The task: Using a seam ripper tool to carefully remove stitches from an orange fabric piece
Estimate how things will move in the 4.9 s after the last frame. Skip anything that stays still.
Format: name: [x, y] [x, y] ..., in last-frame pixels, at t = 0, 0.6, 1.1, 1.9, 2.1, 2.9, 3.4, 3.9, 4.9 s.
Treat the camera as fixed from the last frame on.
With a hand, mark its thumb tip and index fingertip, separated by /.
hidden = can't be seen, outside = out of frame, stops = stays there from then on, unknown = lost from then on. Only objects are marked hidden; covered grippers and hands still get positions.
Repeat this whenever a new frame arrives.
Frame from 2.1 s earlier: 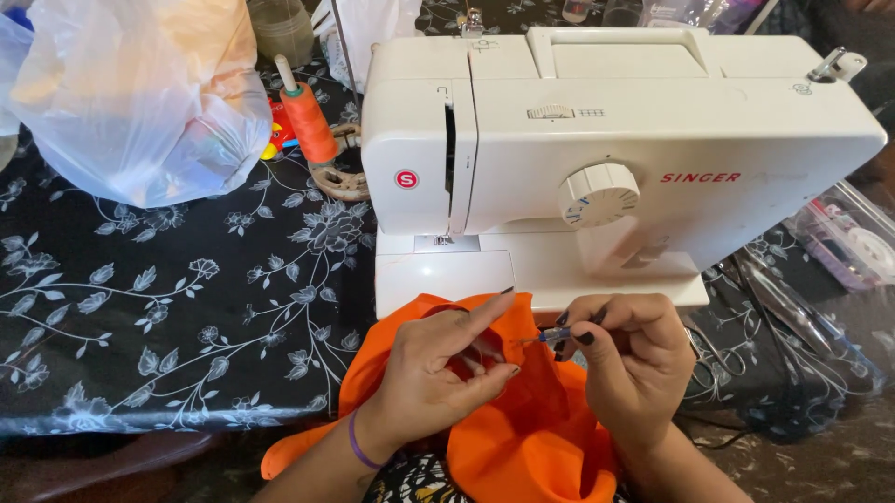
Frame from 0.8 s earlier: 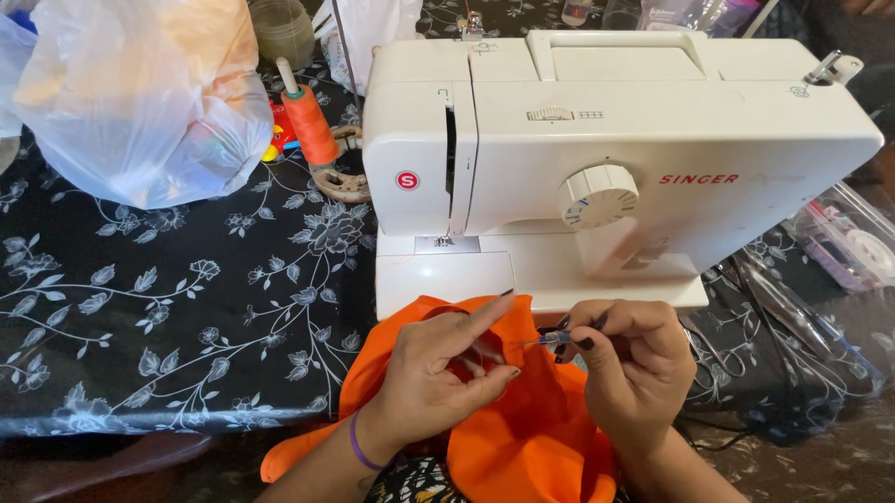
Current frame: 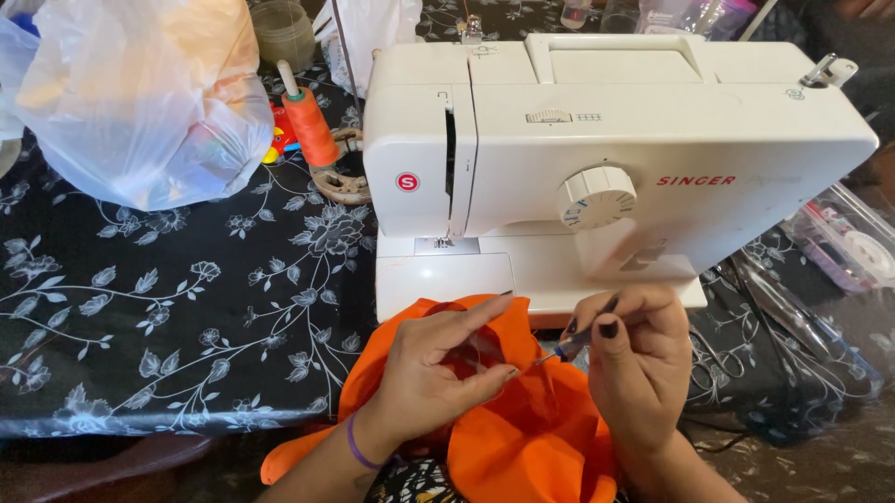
orange fabric: [503, 415] [488, 405] [481, 408] [477, 410] [475, 411] [478, 408] [463, 410] [476, 413] [483, 411]
seam ripper with blue and clear handle: [571, 345] hidden hidden hidden hidden hidden hidden hidden [544, 341]
left hand: [513, 367]/[511, 301] [479, 322]/[483, 294] [507, 352]/[503, 323] [504, 353]/[469, 372] [499, 355]/[469, 376] [471, 344]/[497, 309] [486, 337]/[487, 302] [481, 346]/[490, 301] [491, 350]/[481, 299]
right hand: [611, 319]/[611, 313] [531, 324]/[524, 302] [524, 323]/[516, 318] [513, 334]/[505, 329] [511, 338]/[506, 335] [509, 343]/[515, 348] [478, 396]/[478, 394] [500, 351]/[500, 356] [550, 331]/[555, 328]

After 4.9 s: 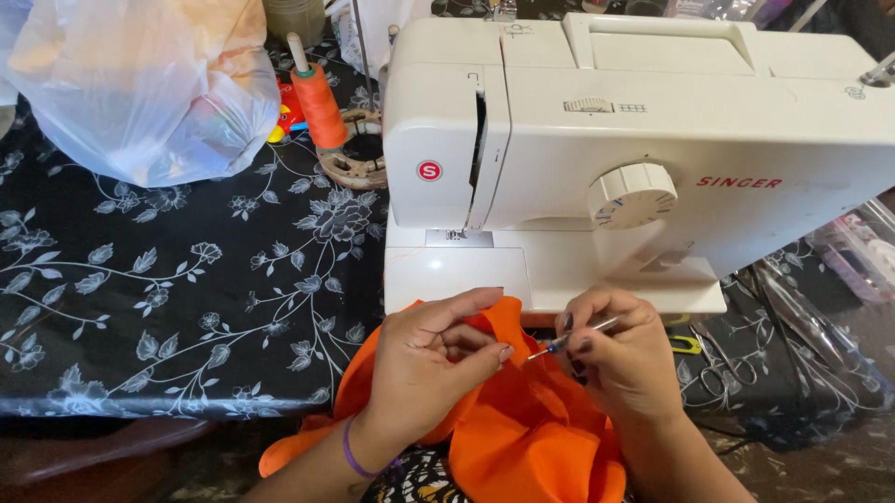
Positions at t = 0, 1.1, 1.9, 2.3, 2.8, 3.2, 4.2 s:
left hand: [507, 349]/[498, 296] [512, 355]/[508, 304] [513, 361]/[510, 308] [515, 363]/[513, 310] [521, 366]/[523, 314] [519, 363]/[524, 313] [517, 361]/[517, 296]
right hand: [570, 332]/[574, 329] [582, 312]/[571, 319] [573, 308]/[565, 318] [562, 317]/[550, 323] [565, 323]/[552, 333] [563, 319]/[552, 330] [595, 325]/[581, 327]

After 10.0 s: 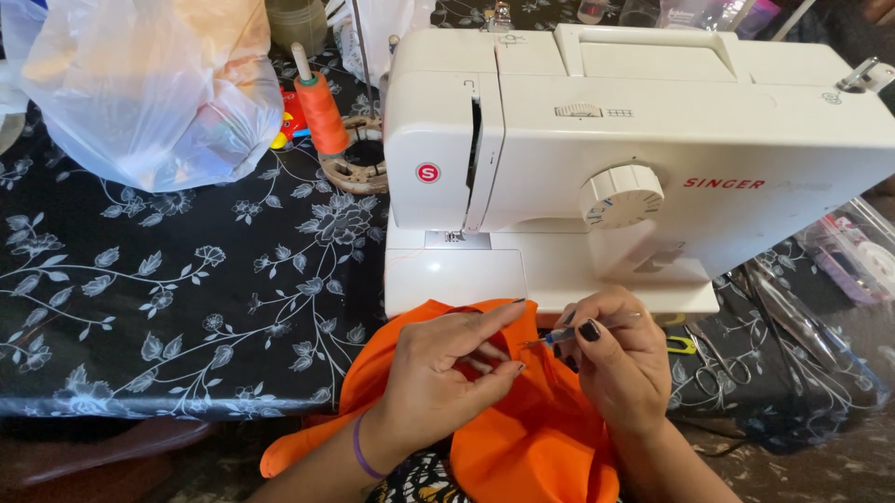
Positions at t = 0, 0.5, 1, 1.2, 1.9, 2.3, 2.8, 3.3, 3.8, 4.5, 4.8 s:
right hand: [591, 325]/[578, 324] [583, 318]/[567, 319] [570, 321]/[558, 324] [587, 322]/[571, 326] [596, 330]/[582, 328] [595, 329]/[580, 332] [581, 325]/[568, 325] [596, 330]/[582, 327] [592, 328]/[578, 330] stops

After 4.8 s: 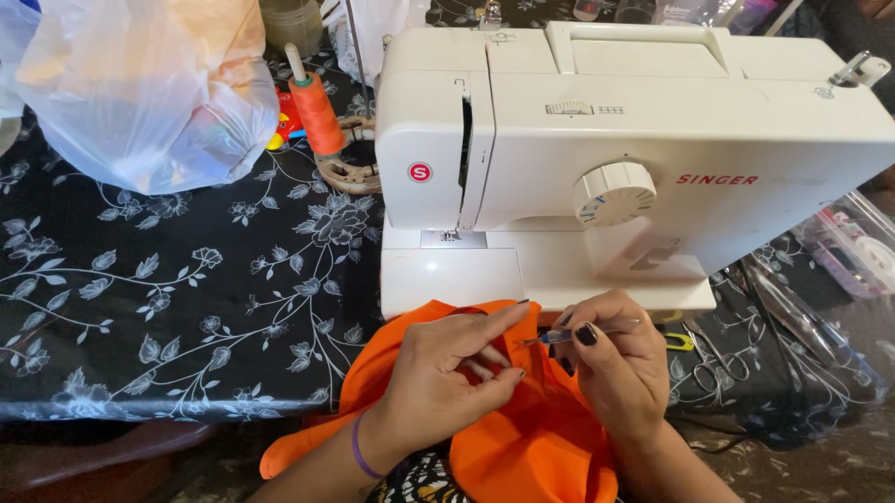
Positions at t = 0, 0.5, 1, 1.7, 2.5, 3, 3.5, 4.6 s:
seam ripper with blue and clear handle: [558, 335] [563, 340] [561, 340] [564, 342] [558, 356] [564, 332] stops

